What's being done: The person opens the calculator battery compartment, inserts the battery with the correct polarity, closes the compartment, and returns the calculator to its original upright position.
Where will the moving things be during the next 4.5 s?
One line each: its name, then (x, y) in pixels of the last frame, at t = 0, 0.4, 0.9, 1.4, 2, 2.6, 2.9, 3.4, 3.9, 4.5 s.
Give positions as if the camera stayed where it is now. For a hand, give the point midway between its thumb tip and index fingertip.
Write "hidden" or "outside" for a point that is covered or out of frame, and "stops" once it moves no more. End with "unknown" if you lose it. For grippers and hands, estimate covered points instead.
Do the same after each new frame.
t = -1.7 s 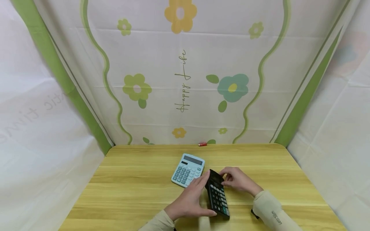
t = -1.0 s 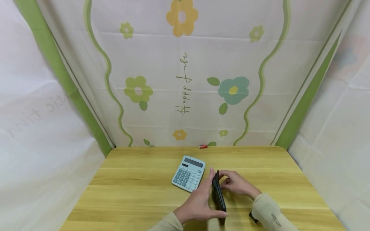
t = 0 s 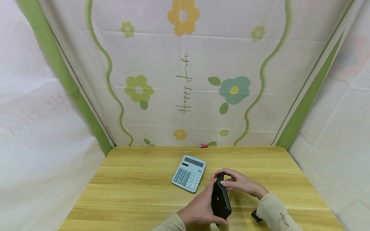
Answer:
left hand: (221, 198) (222, 201) (219, 203) stops
right hand: (219, 180) (223, 179) (225, 185) (226, 190) (226, 191) (226, 191) (226, 191) (227, 187) (227, 187) (218, 193)

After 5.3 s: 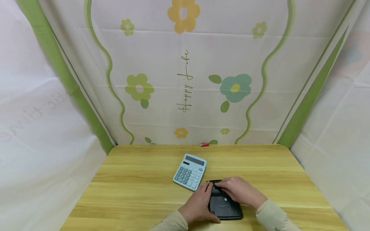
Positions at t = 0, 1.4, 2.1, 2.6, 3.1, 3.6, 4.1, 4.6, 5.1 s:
black battery cover: (219, 188) (222, 178) (233, 175) (238, 179) (240, 179) stops
right hand: (220, 190) (221, 180) (234, 177) (238, 179) (241, 179) (242, 179) (239, 168) (213, 148) (204, 148)

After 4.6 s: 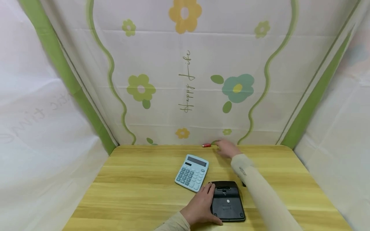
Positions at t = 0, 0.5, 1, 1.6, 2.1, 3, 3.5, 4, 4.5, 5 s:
red battery: (206, 146) (205, 146) (211, 153) (219, 157) (223, 162) (225, 168) (225, 169) (226, 170) stops
right hand: (215, 149) (206, 149) (212, 155) (218, 161) (220, 168) (224, 170) (221, 165) (222, 168) stops

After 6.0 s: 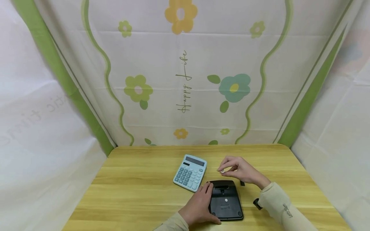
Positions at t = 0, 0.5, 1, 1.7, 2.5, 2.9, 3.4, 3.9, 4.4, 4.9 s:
red battery: (223, 171) (222, 172) (221, 178) (218, 185) hidden hidden (219, 188) (219, 187) (222, 188) (222, 188)
right hand: (221, 175) (220, 172) (217, 182) (216, 188) (215, 194) (216, 195) (219, 194) (220, 193) (225, 192) (243, 173)

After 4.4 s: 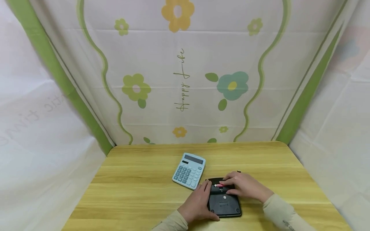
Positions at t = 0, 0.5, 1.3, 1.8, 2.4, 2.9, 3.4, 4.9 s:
black battery cover: (239, 172) (239, 172) (239, 178) (241, 179) (236, 172) (232, 165) (232, 164) (220, 182)
right hand: (223, 189) (242, 171) (242, 184) (244, 184) (239, 177) (234, 170) (233, 164) (220, 185)

